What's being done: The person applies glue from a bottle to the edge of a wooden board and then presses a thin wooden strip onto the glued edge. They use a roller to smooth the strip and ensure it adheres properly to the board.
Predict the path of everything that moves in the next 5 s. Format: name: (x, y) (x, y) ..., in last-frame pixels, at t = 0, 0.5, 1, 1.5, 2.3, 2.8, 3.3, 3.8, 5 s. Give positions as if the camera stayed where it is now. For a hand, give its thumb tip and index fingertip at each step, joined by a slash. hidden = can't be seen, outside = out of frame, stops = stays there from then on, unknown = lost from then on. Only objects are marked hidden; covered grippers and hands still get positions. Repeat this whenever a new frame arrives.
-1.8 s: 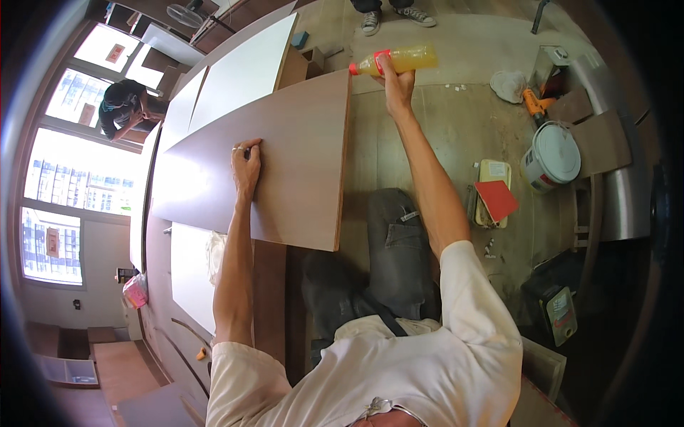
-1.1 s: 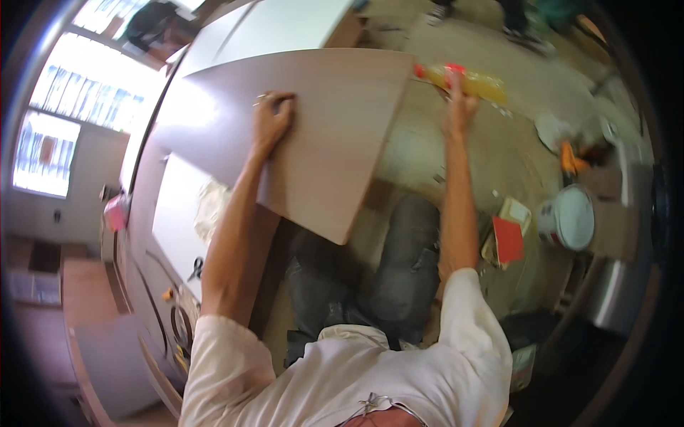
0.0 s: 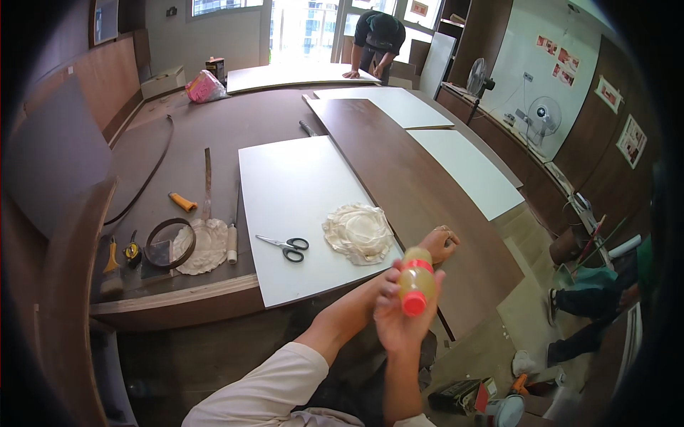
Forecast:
yellow glue bottle with red cap: (416, 282) (348, 208) (336, 180) (332, 174) (324, 169) (332, 164) (295, 207) (279, 179) (222, 178)
left hand: (452, 246)/(455, 243) (374, 331)/(381, 323) (221, 264)/(219, 257) (230, 262)/(227, 257) (232, 260)/(230, 254) (236, 257)/(236, 253) (245, 260)/(242, 257) (240, 264)/(238, 258) (239, 263)/(237, 258)
right hand: (443, 274)/(402, 262) (375, 204)/(346, 193) (352, 185)/(327, 170) (350, 175)/(331, 165) (343, 176)/(320, 168) (352, 179)/(325, 168) (273, 187)/(270, 179) (290, 194)/(299, 174) (247, 214)/(251, 184)

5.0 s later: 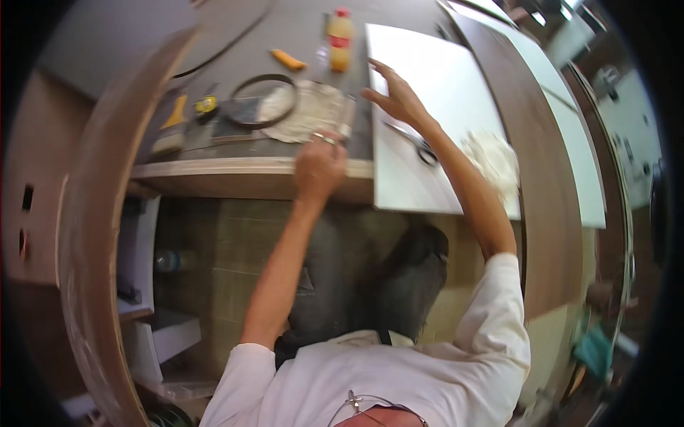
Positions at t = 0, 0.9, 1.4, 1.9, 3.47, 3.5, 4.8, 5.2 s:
black and yellow adhesive can: hidden (487, 364) (473, 370) (473, 393) (499, 355) (499, 355) hidden hidden
left hand: (339, 145)/(336, 138) (301, 129)/(304, 124) (306, 125)/(308, 121) (304, 126)/(307, 122) (316, 137)/(318, 130) (314, 135)/(316, 128) (249, 59)/(247, 51) (208, 67)/(207, 66)
right hand: (361, 91)/(373, 60) (450, 312)/(456, 315) (471, 369)/(461, 394) (469, 395)/(466, 410) (559, 304)/(551, 284) (588, 319)/(586, 302) (419, 155)/(423, 137) (417, 157)/(419, 137)

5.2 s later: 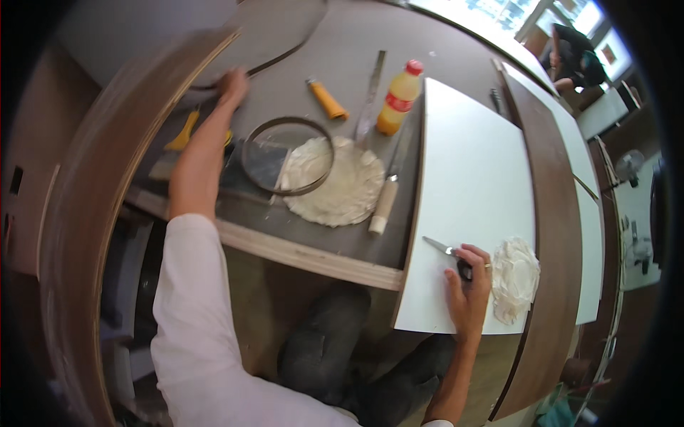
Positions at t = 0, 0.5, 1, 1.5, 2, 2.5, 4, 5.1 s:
long thin brown edge strip: (280, 58) outside hidden hidden hidden (59, 328) (224, 208) (232, 217)
left hand: (244, 74)/(243, 73) outside unknown
right hand: (451, 271)/(461, 252) (446, 265)/(454, 249) (628, 152)/(553, 105) (593, 33)/(586, 39) unknown

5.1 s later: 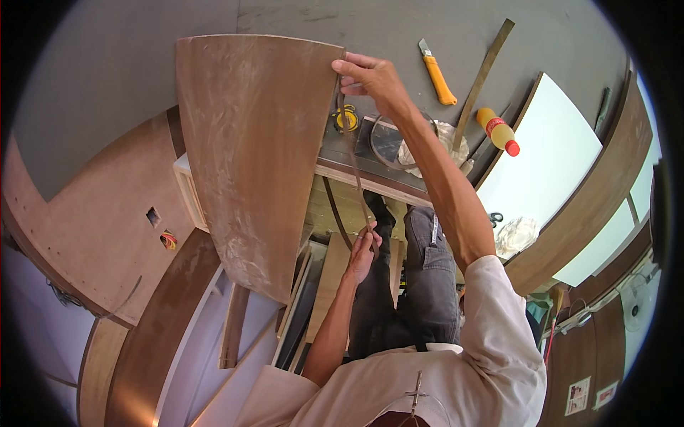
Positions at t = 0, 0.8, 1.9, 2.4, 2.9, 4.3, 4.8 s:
long thin brown edge strip: (356, 171) (351, 175) (350, 178) (356, 181) (347, 182) (336, 210) (328, 193)
left hand: (369, 233)/(375, 223) (366, 231)/(372, 220) (359, 221)/(367, 209) (367, 220)/(374, 209) (357, 216)/(366, 208) (338, 247)/(345, 249) (334, 250)/(343, 248)
right hand: (335, 63)/(340, 60) (331, 84)/(336, 80) (336, 105)/(341, 94) (332, 105)/(334, 97) (327, 126)/(332, 117) (330, 153)/(334, 142) (323, 160)/(328, 146)

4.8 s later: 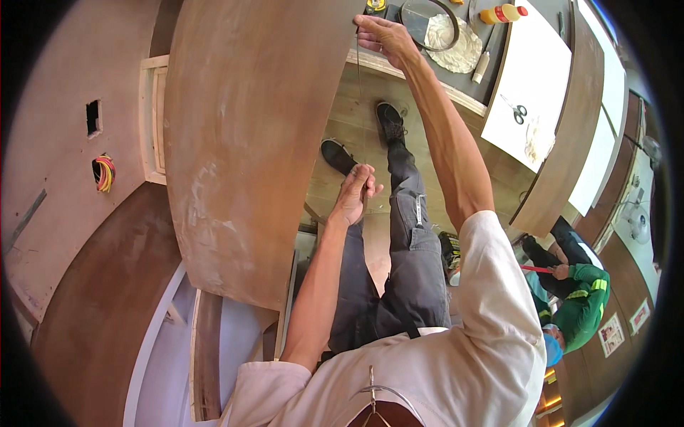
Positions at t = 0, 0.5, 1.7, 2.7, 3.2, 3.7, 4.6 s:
long thin brown edge strip: (358, 69) (369, 84) (361, 107) (355, 115) (342, 151) (347, 144) (328, 160)
left hand: (363, 167)/(371, 171) (361, 171)/(368, 177) (366, 180)/(373, 186) (365, 180)/(373, 183) (342, 219)/(352, 214) (348, 214)/(359, 212) (331, 262)/(336, 257)
right hand: (360, 19)/(356, 21) (368, 26)/(362, 27) (362, 13)/(355, 20) (354, 49)/(349, 50) (348, 78)/(349, 75) (347, 71)/(347, 69) (328, 134)/(333, 125)

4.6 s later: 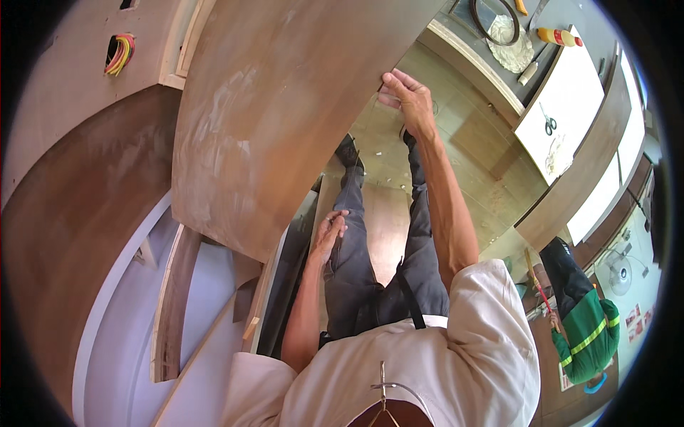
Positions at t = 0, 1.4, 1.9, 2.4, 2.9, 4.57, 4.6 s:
long thin brown edge strip: (372, 105) (343, 138) (321, 189) (311, 196) (305, 205) (300, 220) (300, 221)
left hand: (341, 216)/(346, 214) (330, 213)/(335, 209) (314, 230)/(319, 225) (296, 249)/(298, 243) (291, 254)/(289, 246) stops
right hand: (387, 75)/(387, 71) (353, 119)/(352, 107) (335, 147)/(333, 135) (319, 169)/(317, 157) (315, 175)/(311, 164) (306, 200)/(307, 188) (306, 200)/(307, 188)

